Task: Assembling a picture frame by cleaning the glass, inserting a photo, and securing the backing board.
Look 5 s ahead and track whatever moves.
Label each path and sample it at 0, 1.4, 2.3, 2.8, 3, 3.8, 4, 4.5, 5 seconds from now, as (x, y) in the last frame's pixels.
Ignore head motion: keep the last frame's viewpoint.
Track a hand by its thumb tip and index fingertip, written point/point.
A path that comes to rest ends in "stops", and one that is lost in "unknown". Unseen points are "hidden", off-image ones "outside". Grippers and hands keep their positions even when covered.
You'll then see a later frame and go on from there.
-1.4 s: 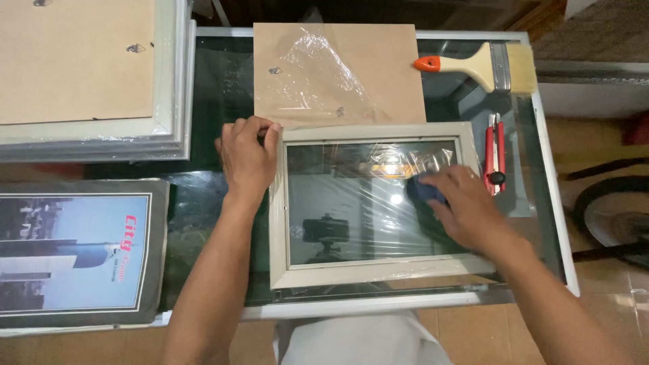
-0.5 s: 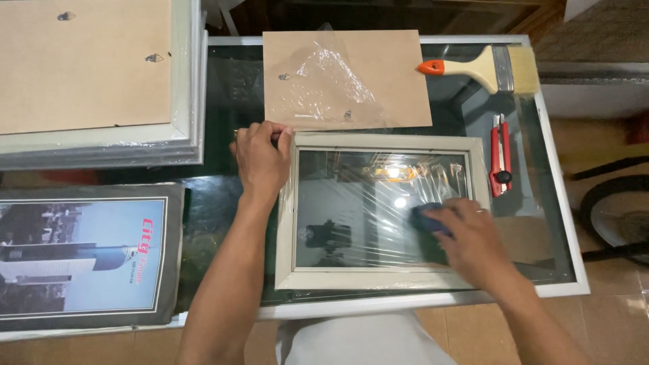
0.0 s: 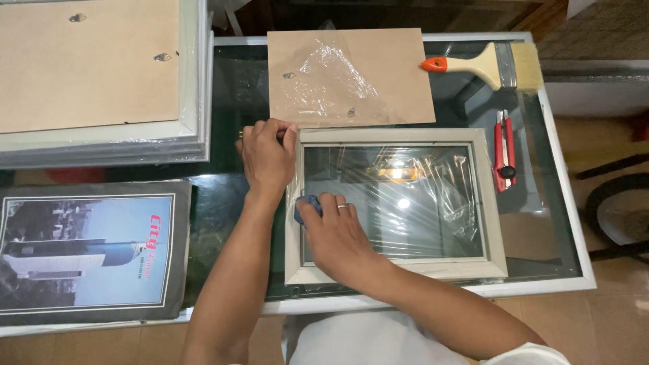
blue cleaning cloth: (308, 209) (344, 164) (315, 167) (323, 238) (381, 232) (379, 167) (460, 157) (318, 184) (449, 159)
right hand: (307, 228)/(300, 204) (334, 178)/(340, 158) (322, 181)/(316, 158) (334, 255)/(326, 242) (388, 248)/(374, 226) (383, 178)/(381, 161) (458, 167)/(466, 152) (320, 197)/(321, 180) (444, 170)/(460, 156)

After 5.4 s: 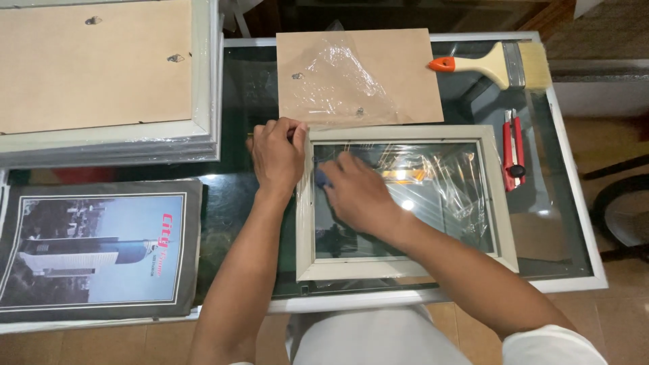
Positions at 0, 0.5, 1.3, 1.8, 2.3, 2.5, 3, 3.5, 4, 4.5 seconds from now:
blue cleaning cloth: (323, 175) (463, 182) (472, 197) (444, 201) (368, 174) (440, 160) (324, 173) (417, 159) (400, 161) (340, 168)
right hand: (328, 186)/(324, 169) (466, 196)/(467, 179) (460, 199)/(477, 186) (439, 213)/(458, 187) (375, 184)/(379, 162) (441, 172)/(453, 152) (328, 186)/(327, 158) (415, 167)/(427, 158) (404, 173)/(406, 153) (341, 180)/(345, 159)

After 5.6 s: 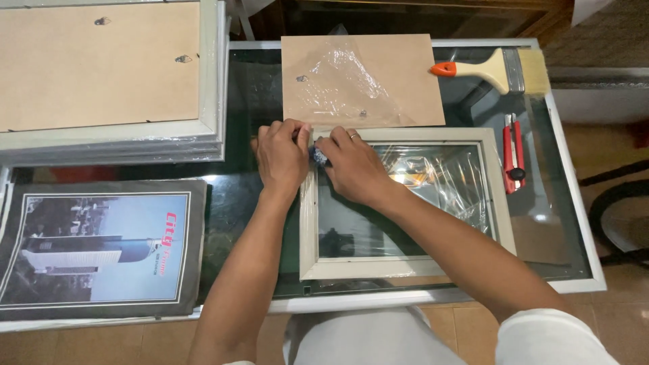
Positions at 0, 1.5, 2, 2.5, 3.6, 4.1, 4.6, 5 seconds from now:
blue cleaning cloth: (319, 155) (458, 187) (327, 177) (467, 173) (476, 197) (383, 200) (421, 223) (433, 224)
right hand: (329, 169)/(324, 149) (465, 202)/(454, 182) (333, 189)/(328, 167) (462, 182)/(471, 171) (470, 202)/(478, 187) (387, 213)/(392, 191) (439, 245)/(418, 233) (457, 249)/(428, 232)

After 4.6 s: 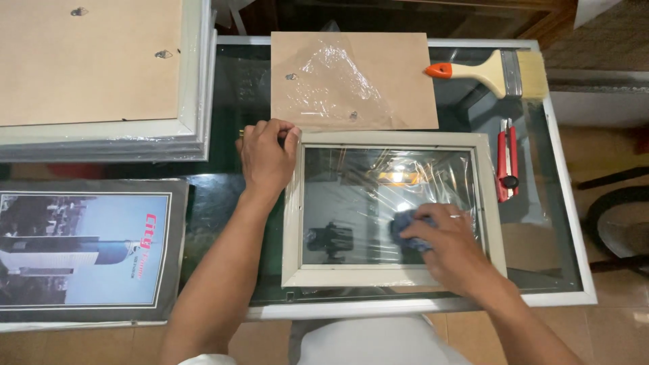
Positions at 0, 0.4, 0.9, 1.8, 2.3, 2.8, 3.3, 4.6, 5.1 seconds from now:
blue cleaning cloth: (411, 229) (422, 230) (329, 213) (438, 183) (438, 182) (323, 191) (446, 173) (442, 228) (390, 211)
right hand: (428, 252)/(407, 240) (446, 257)/(418, 239) (347, 231)/(327, 219) (433, 195)/(434, 175) (435, 196)/(434, 175) (326, 214)/(317, 188) (446, 190)/(453, 167) (445, 243)/(441, 220) (391, 229)/(392, 205)

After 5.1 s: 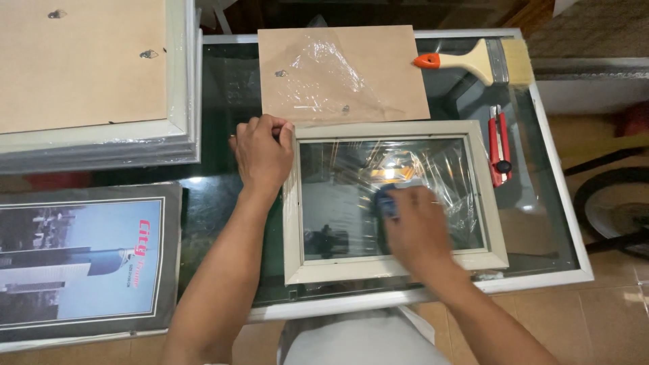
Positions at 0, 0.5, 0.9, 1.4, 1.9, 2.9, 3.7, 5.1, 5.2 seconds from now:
blue cleaning cloth: (387, 202) (333, 197) (454, 181) (343, 174) (335, 166) (312, 154) (416, 168) (371, 190) (388, 172)
left hand: (291, 129)/(283, 130) (290, 129)/(284, 129) (290, 129)/(284, 129) (291, 129)/(284, 129) (290, 128)/(284, 130) (290, 128)/(283, 130) (290, 128)/(283, 131) (304, 136)/(289, 132) (303, 137)/(287, 132)
right hand: (390, 220)/(390, 195) (336, 218)/(322, 210) (454, 190)/(451, 175) (354, 182)/(349, 168) (342, 181)/(338, 151) (321, 166)/(315, 142) (419, 181)/(426, 157) (379, 207)/(370, 182) (394, 187)/(386, 163)

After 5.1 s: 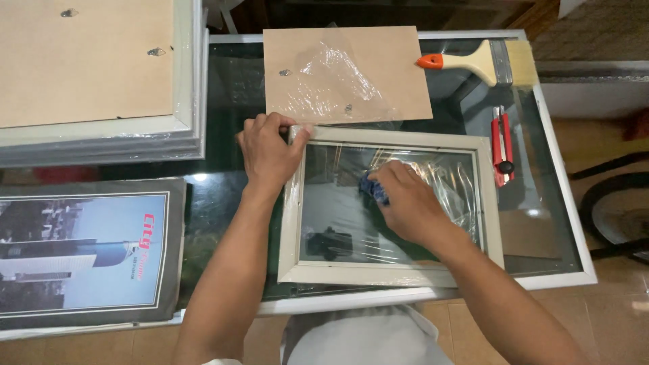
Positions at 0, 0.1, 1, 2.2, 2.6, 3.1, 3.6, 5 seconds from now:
blue cleaning cloth: (373, 188) (390, 171) (430, 151) (346, 172) (452, 149) (306, 144) (440, 213) (348, 187)
cream picture frame with glass: (390, 207) (392, 203) (392, 196) stops
left hand: (307, 134)/(292, 129) (306, 134)/(291, 129) (303, 131)/(286, 126) (303, 130)/(287, 126) (303, 130)/(288, 126) (301, 129)/(290, 126) stops
right hand: (380, 205)/(373, 180) (396, 185)/(388, 162) (435, 149)/(442, 135) (336, 189)/(337, 164) (450, 156)/(461, 140) (311, 159)/(306, 141) (450, 224)/(439, 207) (348, 200)/(346, 178)

